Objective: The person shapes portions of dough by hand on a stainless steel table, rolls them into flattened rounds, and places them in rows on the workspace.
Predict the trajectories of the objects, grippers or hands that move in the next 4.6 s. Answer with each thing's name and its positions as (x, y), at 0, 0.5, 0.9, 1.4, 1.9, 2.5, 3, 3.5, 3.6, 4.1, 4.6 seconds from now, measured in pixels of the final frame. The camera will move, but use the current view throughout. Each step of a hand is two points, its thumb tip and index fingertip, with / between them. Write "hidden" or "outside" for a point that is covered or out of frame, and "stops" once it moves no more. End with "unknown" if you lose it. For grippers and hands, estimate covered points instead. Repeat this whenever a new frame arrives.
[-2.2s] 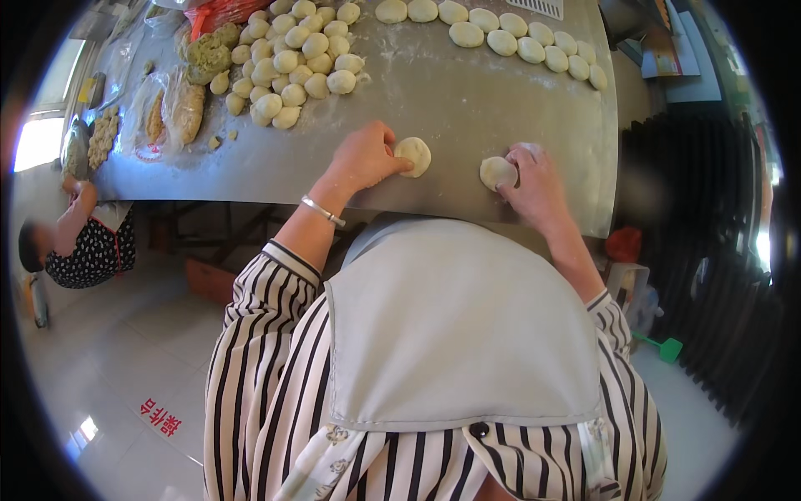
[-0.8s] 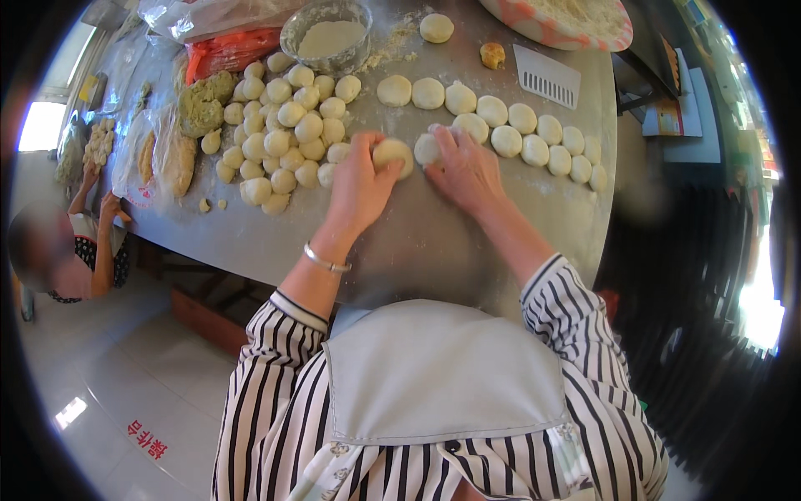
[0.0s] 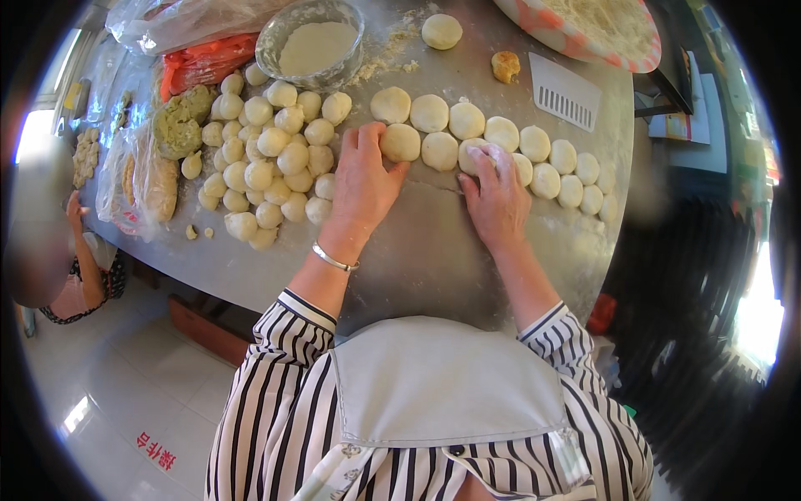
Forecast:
pale dough round: (318, 210) (318, 210) (318, 210) (325, 212) (309, 242) (362, 276) (371, 279) (374, 271) (374, 269) (377, 262) (400, 286)
pale dough round: (327, 187) (327, 187) (327, 187) (342, 192) (383, 181) (474, 284) (466, 296) (466, 292) (465, 291) (465, 287) (460, 305)
left hand: (402, 168)/(382, 129) (401, 170)/(377, 140) (392, 235)/(391, 212) (335, 235)/(317, 200) (311, 241)/(311, 222) (378, 278)/(373, 262) (399, 290)/(395, 249) (412, 276)/(408, 232) (412, 275)/(408, 230) (373, 274)/(361, 246) (401, 252)/(401, 236)
right hand: (463, 177)/(474, 154) (445, 183)/(456, 158) (429, 197)/(437, 169) (359, 206)/(341, 173) (377, 193)/(389, 161) (457, 276)/(466, 268) (441, 293)/(461, 260) (429, 282)/(440, 241) (428, 281)/(440, 240) (469, 293)/(482, 272) (463, 273)/(474, 254)

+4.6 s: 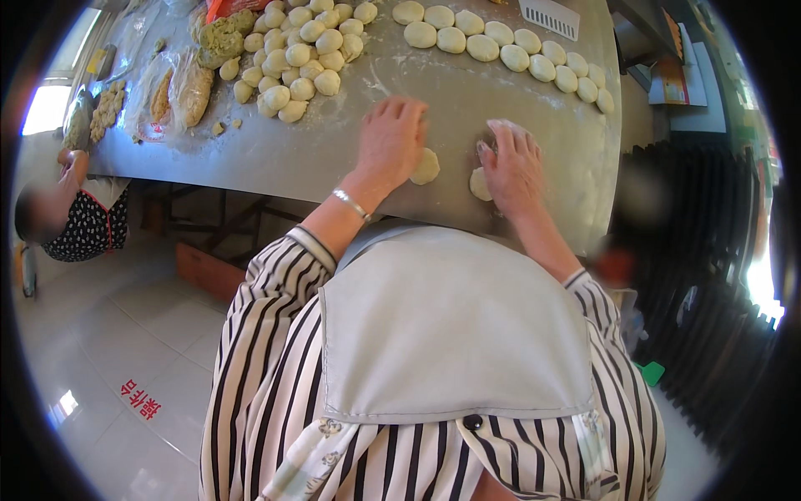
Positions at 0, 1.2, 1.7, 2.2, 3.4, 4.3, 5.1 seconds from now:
pale dough round: (423, 165) (416, 144) (423, 156) (446, 151) (530, 110) (570, 106) (582, 104)
pale dough round: (484, 183) (497, 172) (487, 169) (567, 152) (601, 112) stops
left hand: (423, 128)/(422, 113) (414, 165)/(409, 136) (425, 179)/(415, 133) (449, 167)/(440, 140) (513, 109)/(518, 104) (556, 129)/(552, 97) (538, 123)/(535, 111)
right hand: (483, 149)/(491, 125) (494, 194)/(504, 172) (484, 193)/(482, 149) (557, 156)/(576, 137) (553, 135)/(562, 115) (575, 183)/(584, 169) (583, 172)/(590, 160)

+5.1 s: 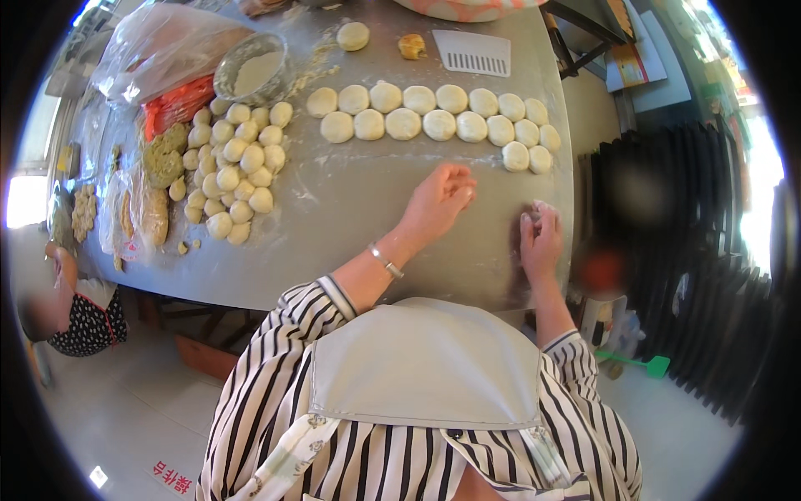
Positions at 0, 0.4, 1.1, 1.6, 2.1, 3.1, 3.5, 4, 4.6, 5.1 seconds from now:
golden baked pastry: (412, 46) (412, 46) (412, 46) (421, 57) (357, 83) (252, 238) (262, 234) (329, 201) (233, 235) (168, 348)
left hand: (467, 191)/(466, 173) (309, 244)/(306, 233) (303, 245)/(299, 241) (299, 244)/(296, 241) (298, 231)/(300, 219) (269, 203)/(304, 199) (237, 198)/(295, 200) (62, 334)/(167, 387) (238, 219)/(283, 224) (273, 231)/(287, 233)
right hand: (526, 219)/(535, 205) (538, 188)/(544, 177) (453, 52)/(419, 36) (440, 71)/(438, 55) (394, 90)/(387, 81) (301, 241)/(296, 208) (332, 236)/(325, 191) (419, 212)/(419, 152) (355, 236)/(330, 169) (265, 403)/(220, 276)

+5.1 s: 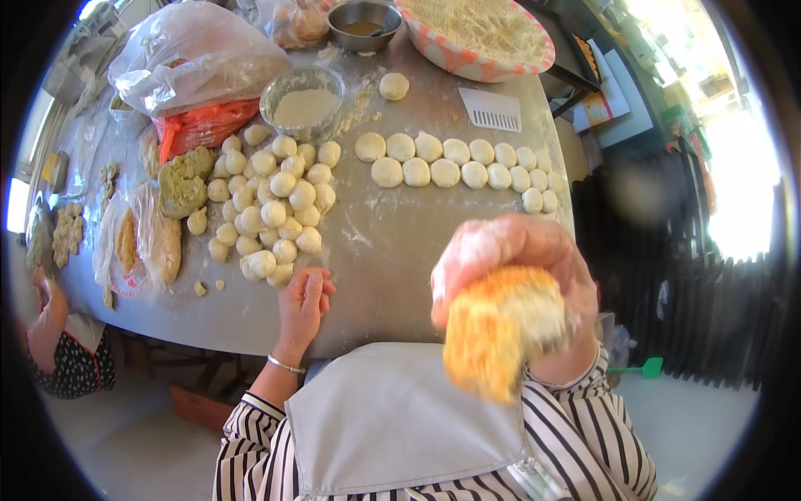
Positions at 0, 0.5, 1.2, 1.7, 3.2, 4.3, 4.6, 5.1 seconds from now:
golden baked pastry: (503, 331) outside hidden outside (483, 119) (484, 103) stops
left hand: (315, 275)/(326, 278) (321, 279)/(329, 281) (321, 279)/(329, 281) (319, 280)/(326, 280) (316, 289)/(315, 287) (317, 283)/(320, 273) (320, 282)/(325, 272) (275, 274)/(254, 257)
right hand: (567, 353)/(459, 272) outside unknown

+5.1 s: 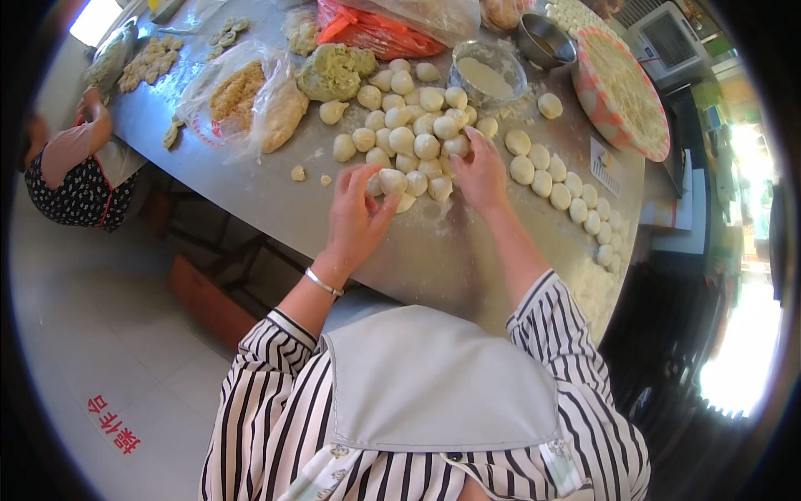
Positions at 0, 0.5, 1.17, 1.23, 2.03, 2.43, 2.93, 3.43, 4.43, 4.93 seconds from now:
pale dough round: (390, 182) (384, 173) (363, 220) (358, 215) (358, 221) (354, 218) (353, 212) (374, 228) (464, 256) (469, 255)
pale dough round: (457, 147) (524, 195) (487, 204) (484, 197) (488, 197) (488, 197) (488, 197) (488, 197) (530, 282) (531, 288)
left hand: (392, 199)/(382, 172) (384, 179)/(382, 158) (382, 215)/(373, 200) (374, 216)/(365, 203) (370, 225)/(363, 210) (367, 220)/(362, 208) (359, 209)/(359, 198) (384, 229)/(377, 211) (470, 262)/(468, 246) (475, 265)/(477, 239)
right hand: (453, 158)/(467, 131) (522, 192)/(524, 192) (469, 211)/(484, 197) (467, 207)/(481, 191) (478, 94)/(481, 91) (536, 149)/(532, 165) (492, 273)/(514, 252) (531, 267)/(550, 250) (509, 283)/(521, 272) (505, 289)/(521, 273)

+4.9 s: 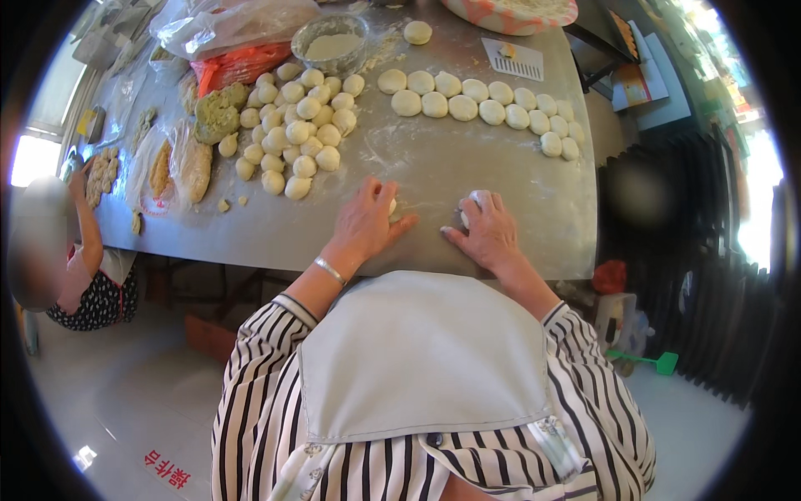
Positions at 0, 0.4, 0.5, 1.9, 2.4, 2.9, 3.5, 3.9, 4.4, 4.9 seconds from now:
pale dough round: (387, 207) hidden hidden (408, 229) (404, 224) (414, 213) (464, 179) (504, 139) stops
pale dough round: (471, 213) hidden hidden (468, 229) (471, 224) (476, 217) (521, 165) (531, 144) stops
left hand: (404, 214)/(395, 189) (411, 215)/(404, 172) unknown
right hand: (452, 225)/(462, 202) (433, 223)/(440, 181) (432, 225)/(438, 182) (457, 191)/(460, 163) (485, 211)/(489, 190) (480, 241)/(481, 202) (509, 185)/(520, 158) (521, 174)/(533, 161) (520, 176)/(530, 165) (379, 142)/(382, 117)

